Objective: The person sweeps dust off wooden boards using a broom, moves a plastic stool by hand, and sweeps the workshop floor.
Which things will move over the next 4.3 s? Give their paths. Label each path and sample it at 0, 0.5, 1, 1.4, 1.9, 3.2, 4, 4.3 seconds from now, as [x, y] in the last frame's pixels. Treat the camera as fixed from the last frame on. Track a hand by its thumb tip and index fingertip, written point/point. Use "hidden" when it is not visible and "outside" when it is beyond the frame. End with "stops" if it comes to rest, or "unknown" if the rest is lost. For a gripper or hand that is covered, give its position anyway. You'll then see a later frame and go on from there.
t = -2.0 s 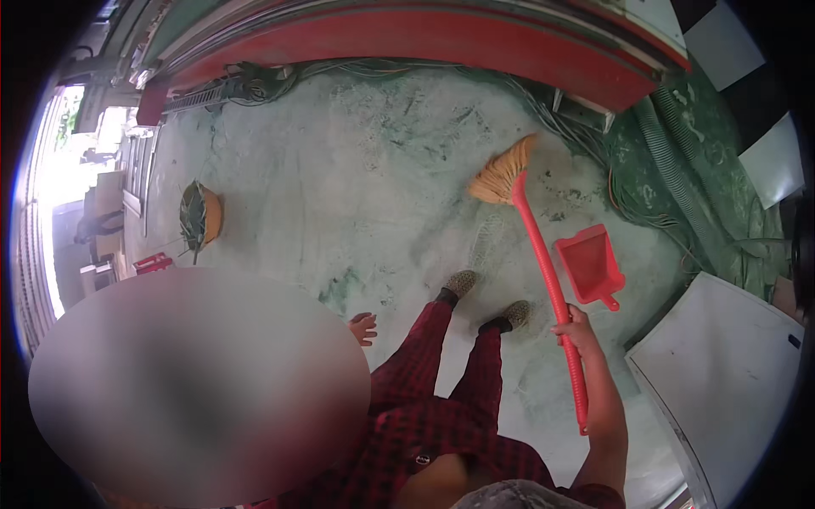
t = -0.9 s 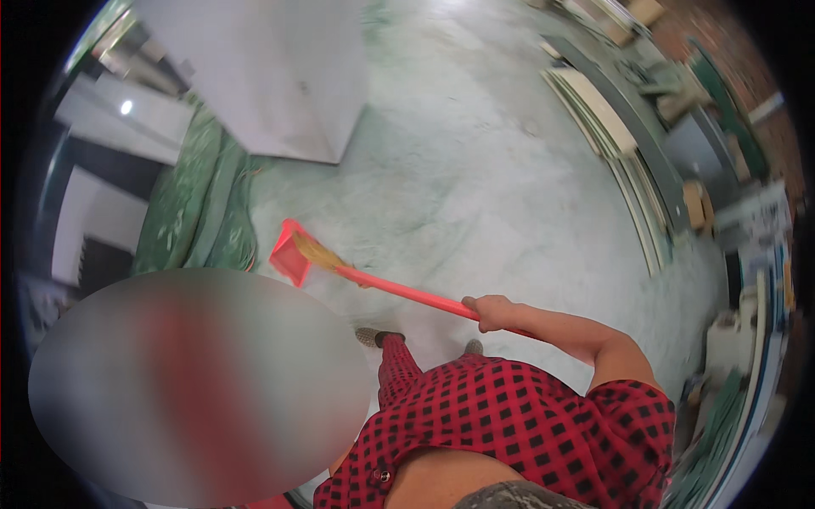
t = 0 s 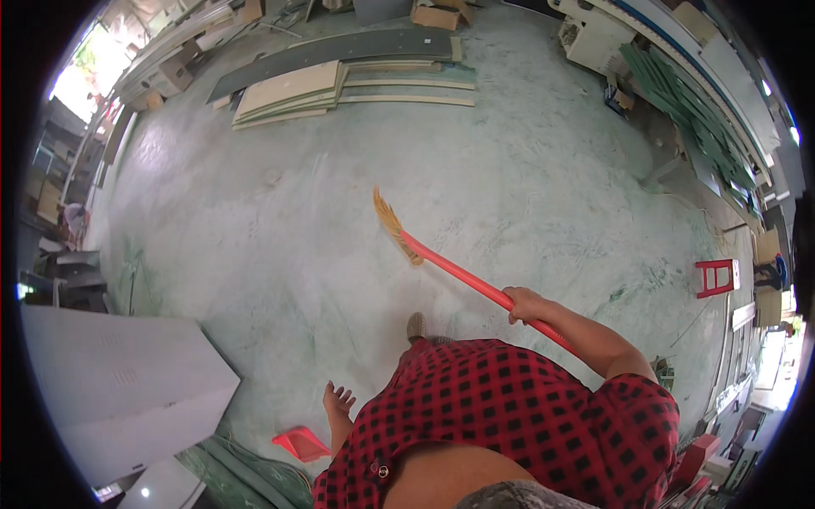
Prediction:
red-handled straw broom: [456, 271] [483, 226] [510, 145] [491, 92] [446, 53] [342, 9] [425, 17] [445, 11]
left hand: [328, 383]/[331, 385] [327, 281]/[324, 287] [386, 166]/[380, 175] [447, 101]/[445, 110] [458, 66]/[455, 71] [367, 15]/[362, 20] [443, 33]/[440, 37] [456, 27]/[455, 31]
right hand: [512, 321]/[506, 302] [522, 294]/[519, 274] [540, 196]/[538, 188] [520, 126]/[519, 123] [483, 67]/[478, 68] [379, 10]/[374, 13] [423, 21]/[426, 21] [433, 18]/[438, 19]

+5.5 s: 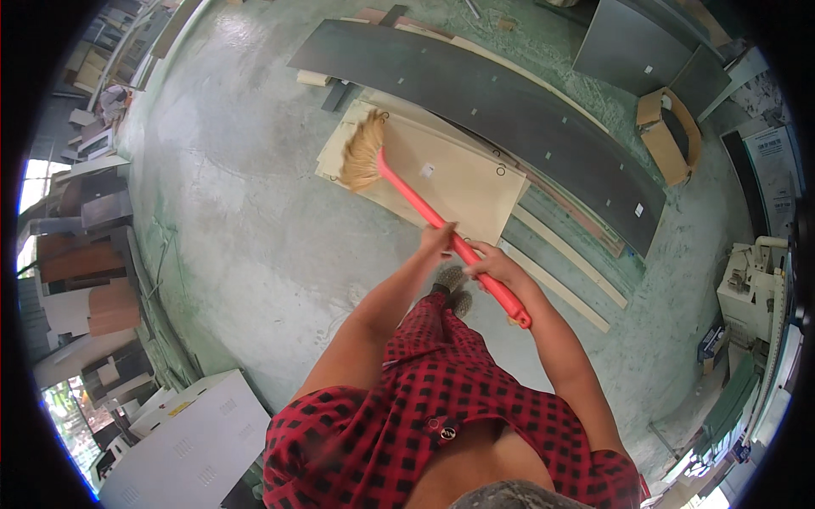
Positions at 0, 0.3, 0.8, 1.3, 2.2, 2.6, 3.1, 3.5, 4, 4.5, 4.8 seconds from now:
red-handled straw broom: [418, 204] [510, 264] [593, 312] [433, 104] [315, 39] [404, 64] [451, 71] [368, 68] [457, 116] [389, 57] [304, 32]
left hand: [456, 223]/[449, 230] [528, 296]/[518, 300] [566, 326]/[554, 329] [464, 138]/[455, 139] [309, 229]/[316, 239] [317, 182]/[322, 189] [443, 117]/[446, 124] [394, 111]/[386, 107] [472, 177]/[465, 170] [416, 107]/[412, 101] [315, 124]/[320, 128]
right hand: [469, 274]/[465, 246] [544, 354]/[546, 325] [566, 416]/[585, 385] [450, 226]/[468, 191] [331, 61]/[334, 63] [428, 122]/[430, 123] [422, 153]/[442, 140] [372, 140]/[383, 126] [435, 203]/[451, 189] [393, 144]/[409, 123] [328, 72]/[332, 67]

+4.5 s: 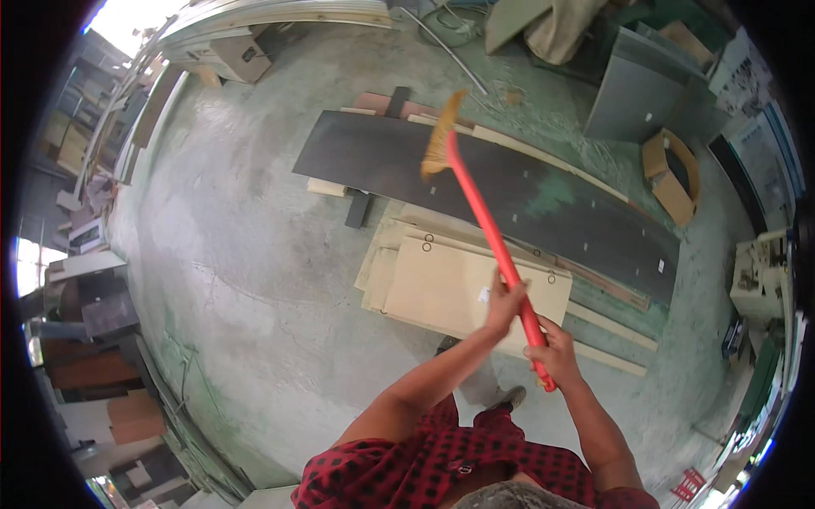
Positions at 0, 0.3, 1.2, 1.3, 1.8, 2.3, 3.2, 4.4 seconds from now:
red-handled straw broom: [485, 220] [361, 175] [393, 139] [388, 147] [478, 188] [607, 258] [625, 294] [629, 272]
left hand: [526, 286]/[509, 268] [393, 293]/[391, 288] [376, 376]/[376, 377] [379, 356]/[378, 355] [415, 370]/[411, 367] [529, 338]/[524, 335] [627, 344]/[620, 337] [627, 315]/[621, 313]
right hand: [530, 352]/[532, 317] [416, 245]/[411, 229] [403, 195]/[405, 187] [407, 206]/[408, 196] [498, 245]/[495, 242] [600, 332]/[603, 313] [626, 372]/[626, 360] [631, 334]/[628, 330]

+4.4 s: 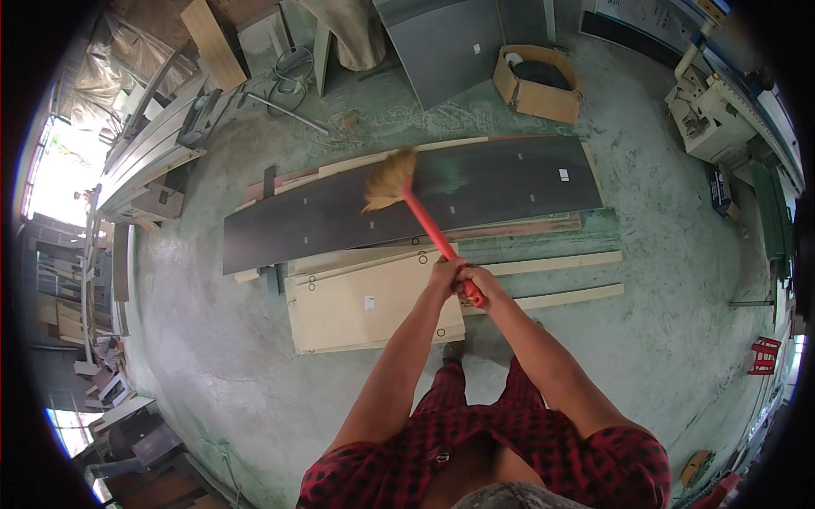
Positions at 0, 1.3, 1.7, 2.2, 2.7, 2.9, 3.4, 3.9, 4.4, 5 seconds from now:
red-handled straw broom: [424, 219] [536, 223] [639, 213] [677, 217] [607, 182] [529, 188] [524, 194] [664, 197] [582, 195] [463, 244]
left hand: [462, 259]/[459, 259] [572, 268]/[560, 264] [640, 248]/[633, 250] [524, 290]/[518, 295] [438, 366]/[430, 371] [432, 375]/[424, 379] [429, 386]/[422, 391] [479, 328]/[472, 330] [568, 273]/[557, 270] [504, 275]/[503, 277]
right hand: [459, 278]/[457, 275] [577, 290]/[570, 279] [644, 266]/[642, 259] [675, 267]/[675, 253] [629, 262]/[624, 237] [563, 252]/[552, 233] [558, 232]/[554, 235] [658, 235]/[656, 232] [619, 271]/[610, 249] [514, 290]/[508, 288]

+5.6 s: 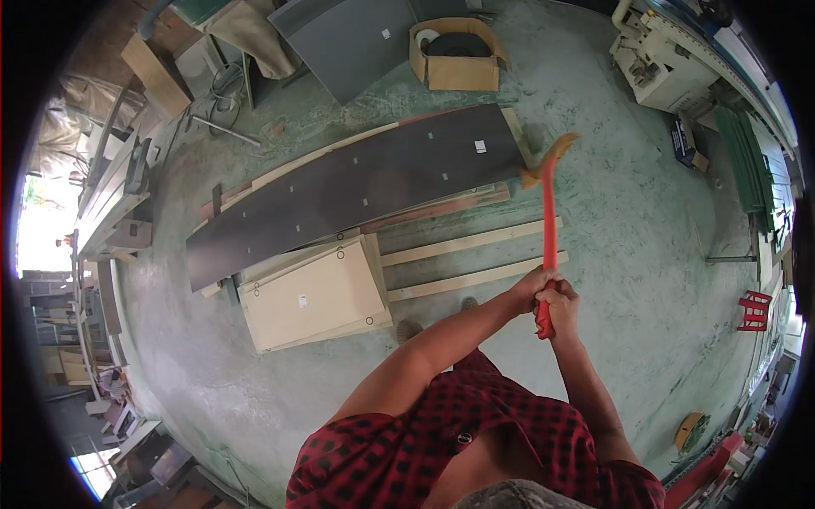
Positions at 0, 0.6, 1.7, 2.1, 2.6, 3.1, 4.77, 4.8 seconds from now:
red-handled straw broom: [549, 220] [413, 192] [549, 176] [495, 188] [435, 231] [585, 215] [537, 253] [545, 253]
left hand: [559, 275]/[562, 280] [456, 255]/[453, 250] [554, 223]/[556, 232] [518, 215]/[515, 218] [463, 247]/[456, 249] [597, 235]/[594, 239] [449, 300]/[448, 305] [450, 300]/[448, 304]
right hand: [540, 296]/[542, 287] [455, 284]/[451, 265] [537, 234]/[542, 228] [522, 278]/[523, 249] [499, 294]/[487, 274] [611, 291]/[609, 267] [579, 287]/[570, 279] [584, 287]/[576, 279]

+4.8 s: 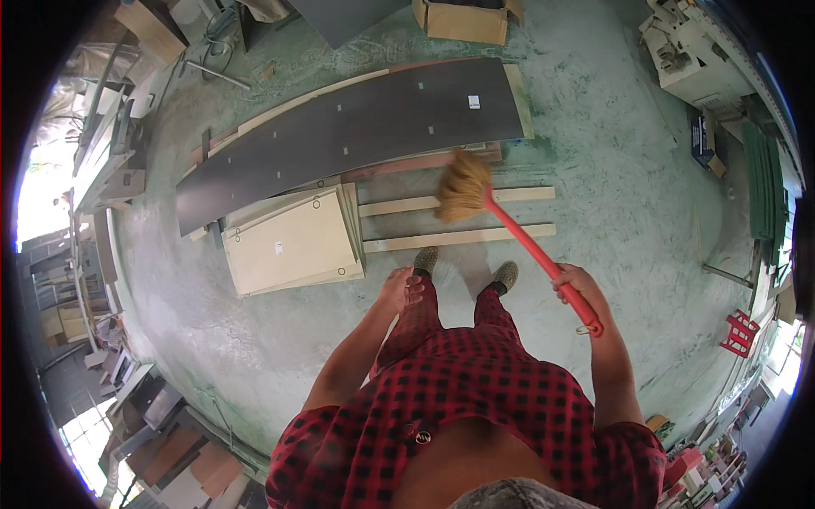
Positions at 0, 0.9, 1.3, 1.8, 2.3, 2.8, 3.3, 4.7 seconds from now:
red-handled straw broom: [520, 234] [491, 262] [475, 220] [560, 238] [555, 263] [558, 239] [610, 262] [562, 231]
left hand: [411, 267]/[411, 270] [393, 265]/[395, 267] [380, 269]/[383, 273] [398, 259]/[397, 260] [388, 266]/[388, 267] [409, 281]/[403, 282] [425, 283]/[417, 282] [427, 291]/[417, 291]
right hand: [555, 281]/[550, 269] [536, 318]/[522, 290] [504, 255]/[495, 241] [581, 296]/[577, 277] [585, 330]/[579, 302] [579, 283]/[573, 264] [621, 312]/[618, 290] [556, 271]/[555, 260]

